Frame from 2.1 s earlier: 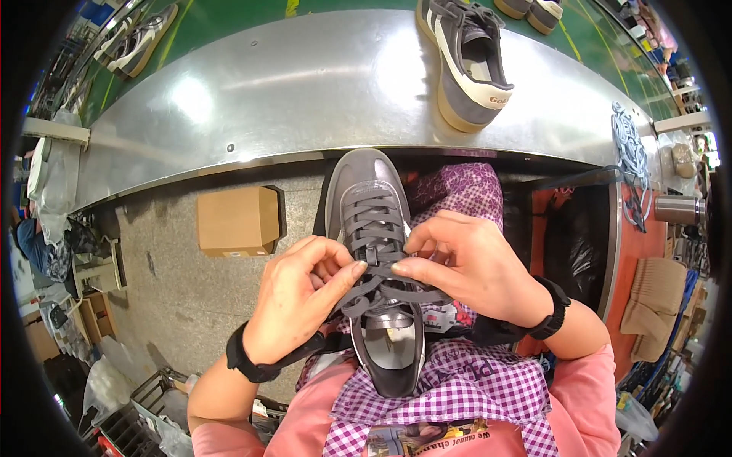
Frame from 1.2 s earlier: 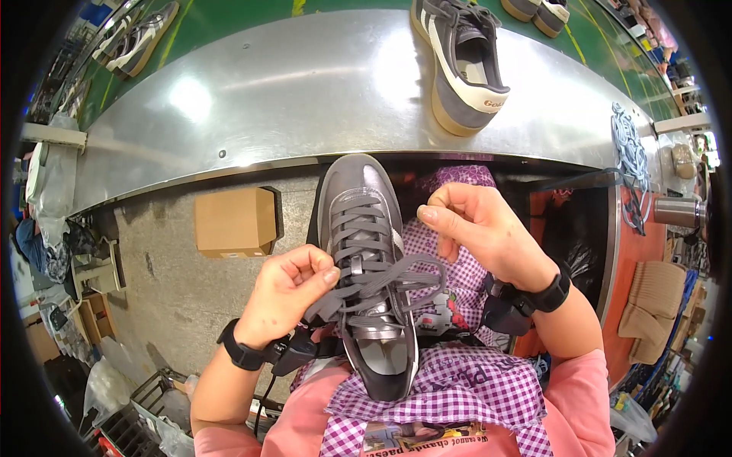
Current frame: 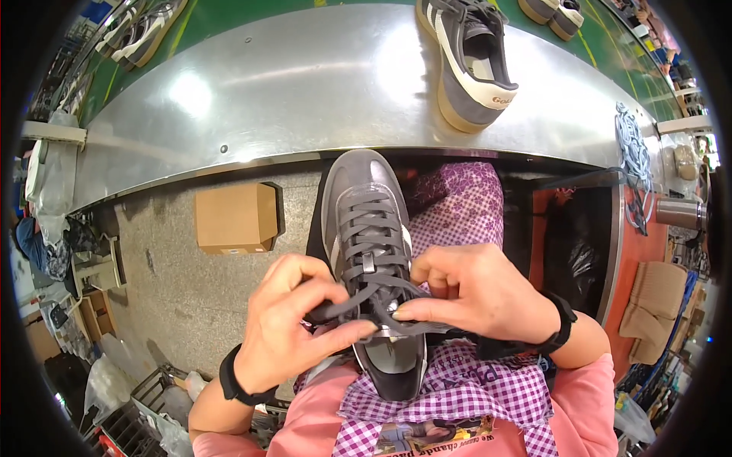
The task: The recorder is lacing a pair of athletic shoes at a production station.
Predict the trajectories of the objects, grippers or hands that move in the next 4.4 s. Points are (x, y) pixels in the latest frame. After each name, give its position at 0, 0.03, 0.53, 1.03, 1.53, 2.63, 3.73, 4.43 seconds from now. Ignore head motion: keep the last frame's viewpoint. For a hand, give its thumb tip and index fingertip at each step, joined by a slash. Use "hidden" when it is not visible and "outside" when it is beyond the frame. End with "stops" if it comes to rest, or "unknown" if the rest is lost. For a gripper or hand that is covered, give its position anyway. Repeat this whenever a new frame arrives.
grey sneaker with white stripes: (375, 272) (376, 272) (373, 273) (373, 281) (372, 282) (385, 274) (368, 293) (364, 264)
left hand: (358, 316)/(338, 295) (359, 321)/(340, 303) (333, 307)/(322, 289) (329, 399)/(317, 382) (335, 404)/(342, 394) (331, 338)/(318, 318) (391, 337)/(383, 285) (405, 390)/(380, 369)
right hand: (403, 302)/(431, 281) (403, 307)/(430, 283) (429, 261)/(431, 246) (480, 344)/(473, 332) (457, 339)/(449, 343) (393, 384)/(374, 332) unknown

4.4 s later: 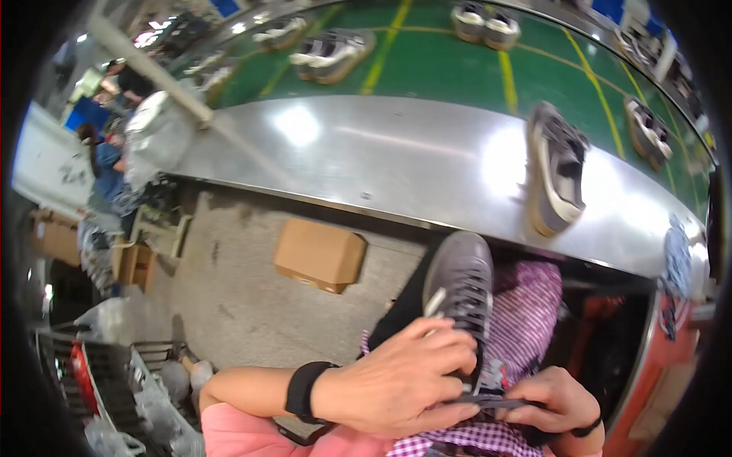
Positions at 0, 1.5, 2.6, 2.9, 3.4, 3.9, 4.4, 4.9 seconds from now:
grey sneaker with white stripes: (460, 311) (427, 261) (407, 142) stops
grey sneaker with white stripes: (556, 168) (556, 168) (492, 264) (485, 291) (463, 323) (469, 335) (486, 335) (470, 341)
left hand: (461, 408)/(447, 388) (405, 285)/(397, 222) (459, 307)/(464, 275) (421, 342)/(435, 304) (413, 358)/(425, 332) (439, 364)/(422, 295) (477, 353)/(482, 296) (449, 328)/(443, 319)
right hand: (500, 418)/(503, 411) (509, 304)/(520, 259) (484, 313)/(506, 278) (462, 348)/(485, 323) (458, 372)/(478, 335) (467, 376)/(488, 340) (481, 339)/(495, 301) (500, 339)/(506, 333)

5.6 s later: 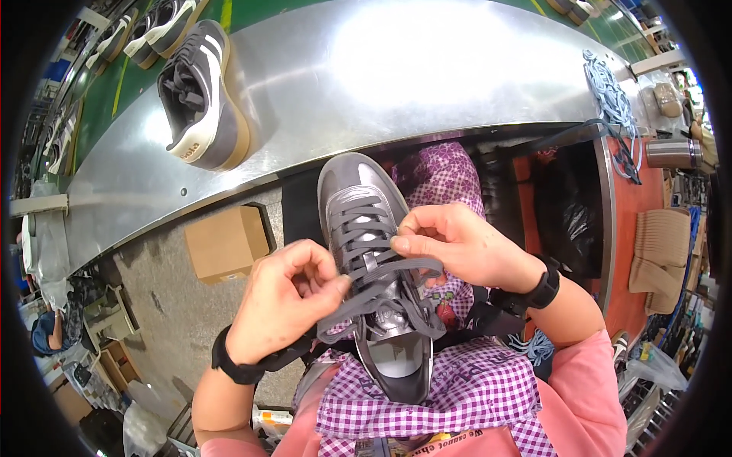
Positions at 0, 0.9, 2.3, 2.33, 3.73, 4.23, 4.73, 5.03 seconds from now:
left hand: (352, 287)/(332, 274) (354, 289)/(331, 285) (342, 308)/(339, 287) (350, 318)/(343, 295) (330, 325)/(321, 309) (326, 399)/(316, 382) (349, 448)/(336, 431) (347, 419)/(347, 399)
right hand: (392, 250)/(405, 262) (396, 260)/(409, 262) (454, 312)/(459, 312) (479, 309)/(479, 313) (417, 297)/(441, 270) (521, 333)/(512, 346) (462, 383)/(454, 362) (442, 341)/(439, 325)

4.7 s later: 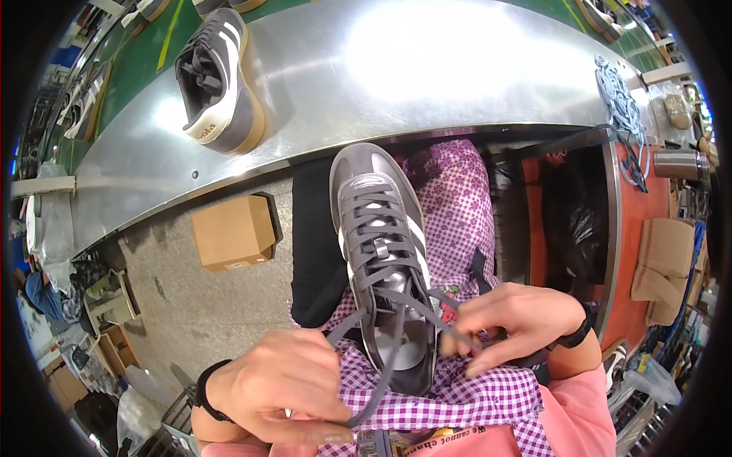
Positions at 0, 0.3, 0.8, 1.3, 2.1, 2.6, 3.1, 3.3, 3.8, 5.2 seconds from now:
grey sneaker with white stripes: (218, 82) (218, 82) (218, 82) (218, 82) (218, 82) (218, 82) (218, 82) (218, 82) (218, 82) (295, 81)
grey sneaker with white stripes: (384, 268) (383, 268) (383, 270) (398, 268) (374, 276) (384, 270) (387, 270) (390, 274) (408, 280) (398, 85)
left hand: (349, 435)/(336, 417) (348, 405)/(350, 384) (394, 339)/(388, 308) (324, 388)/(343, 355) (341, 298)/(338, 260) (486, 438)/(476, 427) (397, 354)/(392, 310) (382, 381)/(369, 374) (384, 309)/(384, 296) (395, 204)/(377, 153)
right hand: (466, 373)/(457, 353) (448, 329)/(444, 313) (450, 279)/(445, 280) (408, 340)/(402, 290) (571, 297)/(550, 303) (441, 333)/(440, 319) (448, 416)/(437, 405) (441, 373)/(437, 357) (394, 313)/(412, 297) (441, 90)/(438, 66)

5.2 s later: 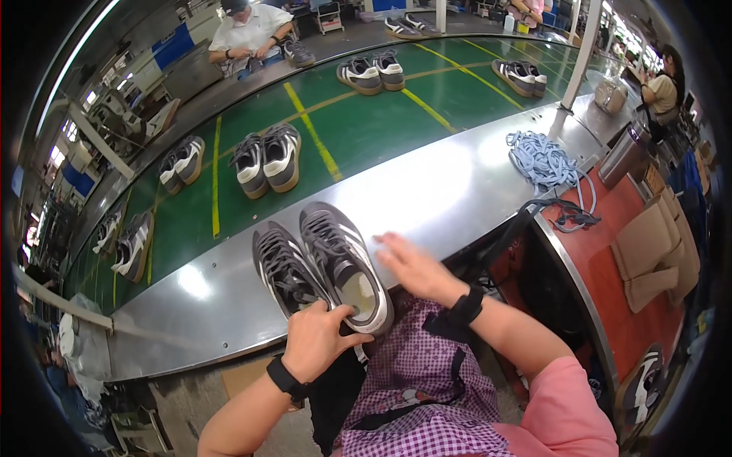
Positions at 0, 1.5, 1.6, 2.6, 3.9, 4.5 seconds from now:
grey sneaker with white stripes: (288, 274) (343, 116) (343, 116) (343, 116) hidden hidden
grey sneaker with white stripes: (345, 267) (384, 126) stops
grey sneaker with white stripes: (249, 166) (291, 233) (288, 233) (331, 379) (316, 406) (328, 405)
grey sneaker with white stripes: (281, 158) (338, 221) (335, 223) (326, 255) stops
left hand: (366, 340)/(348, 310) (346, 275)/(324, 250) (343, 281)/(326, 257) (343, 420)/(303, 374) (297, 403)/(298, 393) (313, 395)/(308, 395)
right hand: (382, 255)/(380, 236) (444, 207)/(443, 190) (444, 206)/(443, 189) (358, 406)/(348, 346) (342, 423)/(345, 415) (330, 398)/(338, 382)

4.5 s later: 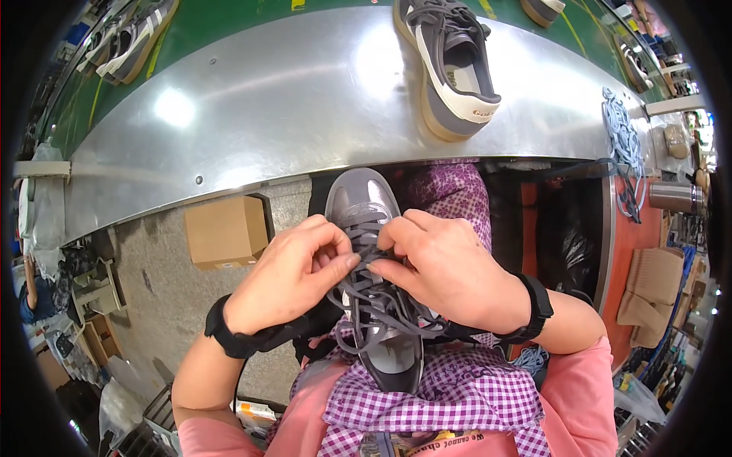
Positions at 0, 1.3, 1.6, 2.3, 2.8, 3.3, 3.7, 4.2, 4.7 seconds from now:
left hand: (351, 259)/(339, 257) (359, 295)/(345, 293) (354, 303)/(344, 288) (372, 320)/(348, 282) (364, 349)/(351, 335) (350, 319)/(356, 301) (371, 341)/(360, 319) (375, 349)/(372, 331) (375, 404)/(370, 388)
right hand: (382, 269)/(397, 247) (397, 293)/(421, 273) (397, 284)/(418, 272) (406, 265)/(425, 258) (461, 290)/(453, 295) (421, 323)/(420, 292) (463, 366)/(457, 344) (433, 314)/(434, 294) (441, 266)/(436, 250)

